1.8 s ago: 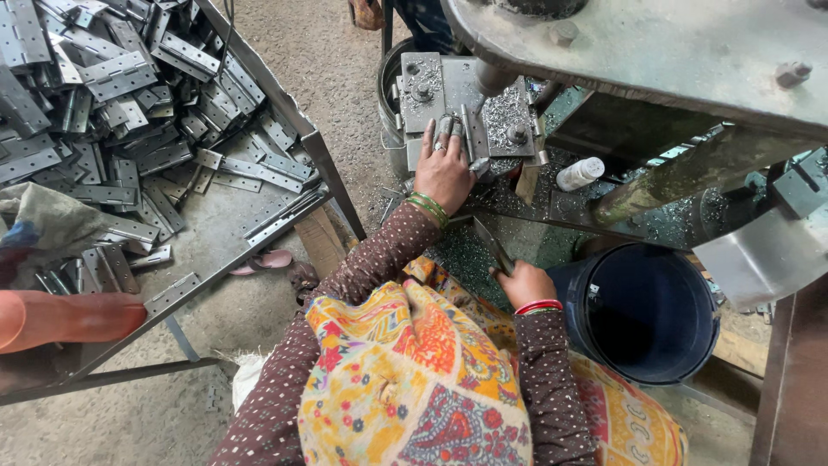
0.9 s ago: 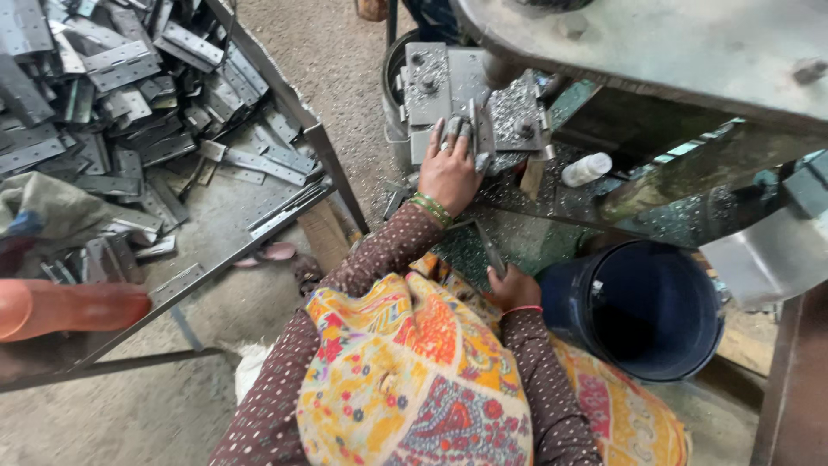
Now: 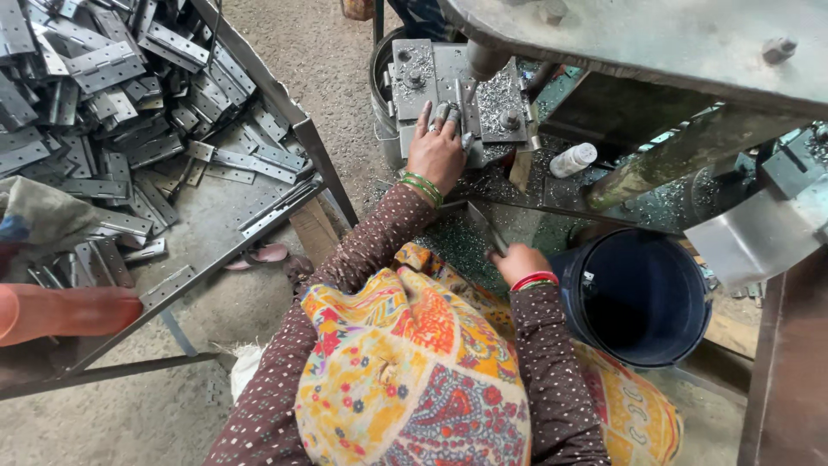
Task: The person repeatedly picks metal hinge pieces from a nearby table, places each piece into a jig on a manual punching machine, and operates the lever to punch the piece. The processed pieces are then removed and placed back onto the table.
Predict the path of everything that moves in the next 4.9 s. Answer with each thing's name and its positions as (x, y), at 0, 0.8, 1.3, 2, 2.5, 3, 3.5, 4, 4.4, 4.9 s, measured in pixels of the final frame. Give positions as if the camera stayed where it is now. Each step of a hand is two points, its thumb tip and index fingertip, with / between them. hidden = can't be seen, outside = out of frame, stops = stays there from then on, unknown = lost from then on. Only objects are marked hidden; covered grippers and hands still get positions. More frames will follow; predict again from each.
perforated steel hinge: (459, 105) (459, 86) (459, 84) stops
perforated steel hinge: hidden hidden hidden hidden hidden hidden (279, 170) (296, 153) (423, 125) (457, 141)
perforated steel hinge: hidden hidden hidden hidden hidden hidden (287, 174) (310, 155) (441, 136) hidden
left hand: (464, 143)/(454, 134) (458, 130)/(456, 120) (456, 137)/(452, 130) (458, 127)/(456, 119) (408, 177)/(406, 153) (253, 172)/(271, 143) (275, 185)/(269, 161) (309, 176)/(284, 140) (444, 157)/(433, 120) (470, 182)/(458, 154)
right hand: (490, 255)/(510, 261) (493, 255)/(515, 264) (493, 253)/(513, 259) (495, 259)/(512, 265) (489, 265)/(507, 271) (496, 258)/(524, 274) (495, 257)/(518, 267) stops

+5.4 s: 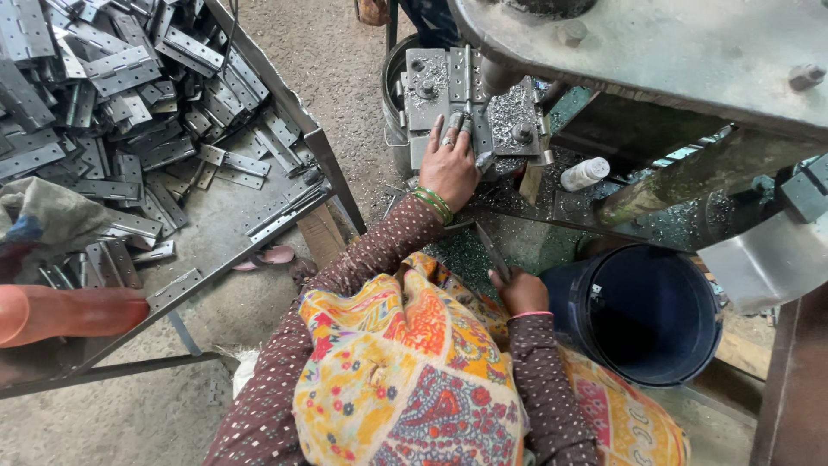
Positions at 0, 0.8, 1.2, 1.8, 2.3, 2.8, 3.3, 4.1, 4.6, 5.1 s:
metal machine lever handle: (494, 255) (494, 251) (498, 239) (497, 238) (489, 249) (490, 255) (499, 243) (497, 243) (496, 243) (491, 248)
perforated steel hinge: (467, 75) (470, 65) (466, 57) (463, 49) hidden hidden hidden hidden hidden hidden
perforated steel hinge: (470, 128) (473, 120) (470, 110) (466, 99) (465, 100) (468, 81) hidden hidden hidden hidden
perforated steel hinge: hidden hidden hidden hidden hidden hidden (484, 175) (451, 130) (471, 126) (471, 128)
left hand: (479, 166)/(465, 142) (476, 174)/(469, 152) (474, 154)/(468, 133) (466, 148)/(465, 133) (467, 138)/(466, 125) (460, 131)/(460, 138) (473, 198)/(474, 186) (457, 162)/(446, 131) (472, 164)/(463, 131) (471, 159)/(463, 132)

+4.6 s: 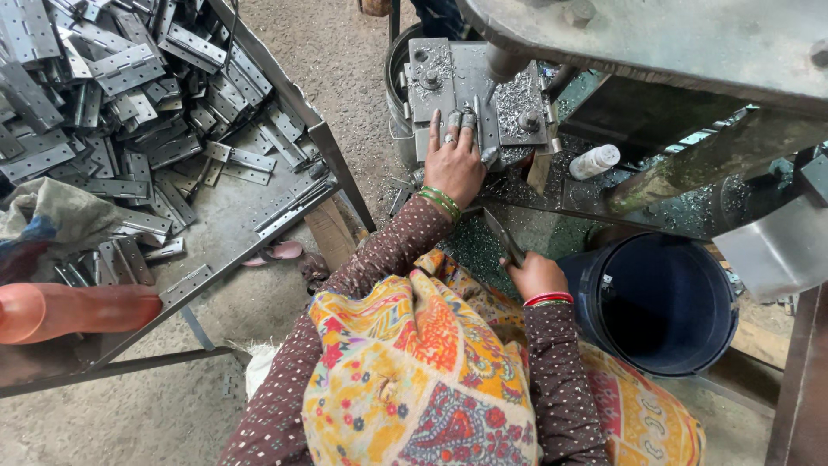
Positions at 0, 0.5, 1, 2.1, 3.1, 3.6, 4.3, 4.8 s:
metal machine lever handle: (506, 241) (501, 246) (500, 248) (506, 242) (500, 250) (521, 240) stops
perforated steel hinge: (476, 123) (476, 124) (477, 121) (473, 93) (478, 78) stops
perforated steel hinge: hidden hidden hidden hidden hidden hidden (209, 161) (225, 199)
left hand: (478, 162)/(467, 129) (477, 156)/(468, 129) (474, 157)/(467, 135) (469, 129)/(478, 125) (474, 148)/(472, 140) (262, 176)/(243, 162) (223, 186)/(222, 186) (226, 222)/(216, 202)
right hand: (502, 261)/(526, 269) (497, 265)/(516, 273) (496, 265)/(510, 269) (506, 263)/(520, 272) (499, 266)/(510, 269) (512, 258)/(539, 276) stops

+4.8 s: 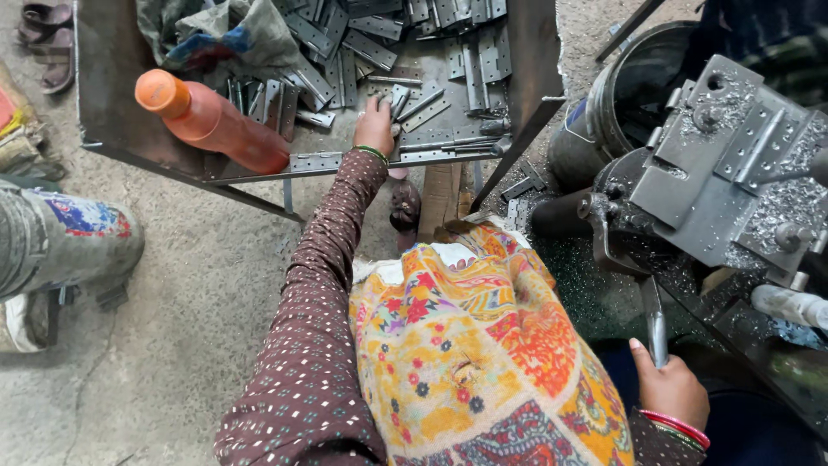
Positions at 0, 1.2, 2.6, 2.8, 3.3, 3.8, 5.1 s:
metal machine lever handle: (655, 326) (658, 328) (656, 325) (658, 326) (646, 337) (684, 361) (662, 325)
perforated steel hinge: (396, 104) (400, 101) (398, 145) (397, 144) (416, 154) (699, 326) (721, 222)
perforated steel hinge: hidden (393, 109) (392, 152) (391, 150) (401, 157) (662, 297) hidden
left hand: (384, 125)/(387, 101) (382, 105)/(389, 95) (385, 162)/(384, 151) (386, 163)/(380, 144) (412, 175)/(404, 154) (628, 324)/(667, 288) (651, 261)/(682, 220)
right hand: (634, 342)/(653, 373) (639, 343)/(656, 375) (635, 337)/(652, 368) (638, 339)/(653, 370) (630, 343)/(650, 364) (706, 362)/(710, 342) (645, 336)/(663, 348)

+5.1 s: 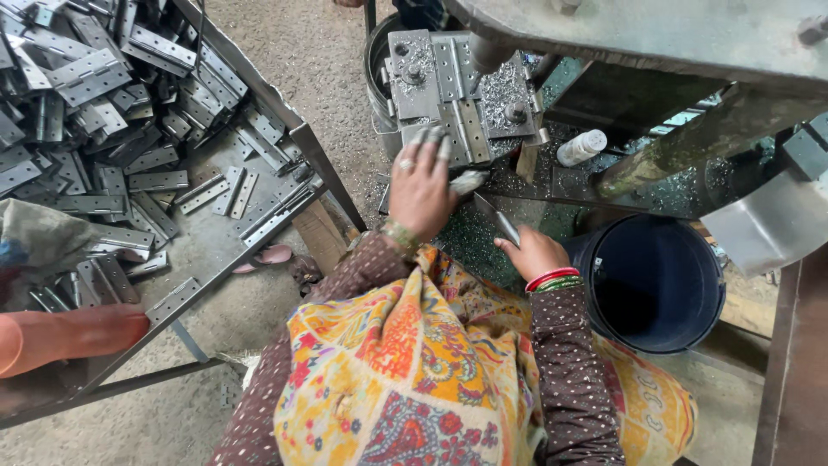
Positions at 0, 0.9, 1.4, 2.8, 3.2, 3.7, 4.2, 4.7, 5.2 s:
metal machine lever handle: (503, 224) (485, 237) (488, 233) (490, 233) (495, 228) (496, 231) (494, 231) (492, 232) (495, 223)
perforated steel hinge: (455, 69) (448, 58) (446, 38) hidden hidden hidden hidden hidden hidden
perforated steel hinge: (463, 132) (454, 117) (455, 95) (447, 73) hidden hidden hidden hidden hidden
perforated steel hinge: hidden hidden hidden hidden (475, 159) (428, 116) (446, 129) (457, 112) (457, 114)
left hand: (448, 189)/(441, 148) (454, 151)/(449, 125) (453, 141)/(448, 122) (452, 123)/(447, 116) (466, 182)/(468, 172) (450, 143)/(441, 119) (452, 169)/(436, 133) (467, 150)/(450, 112) (466, 150)/(447, 125)
right hand: (497, 241)/(518, 239) (488, 257)/(505, 259) (484, 255)/(499, 258) (489, 255)/(509, 262) (489, 249)/(513, 256) stops

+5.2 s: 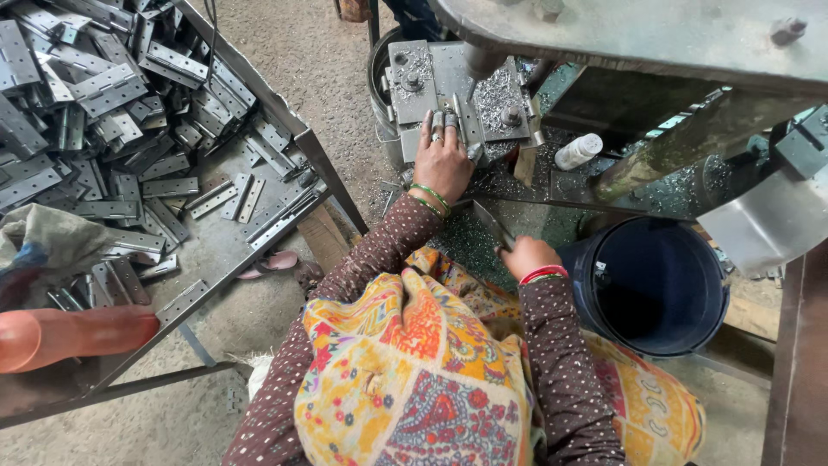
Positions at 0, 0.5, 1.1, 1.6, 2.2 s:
metal machine lever handle: (497, 228) (489, 245) (486, 241) stops
perforated steel hinge: (459, 120) (457, 125) (456, 107) (454, 83) (454, 70)
left hand: (468, 156)/(449, 132) (464, 157)/(451, 135) (452, 139)/(452, 127) (456, 132)/(452, 126) (457, 124)/(452, 110)

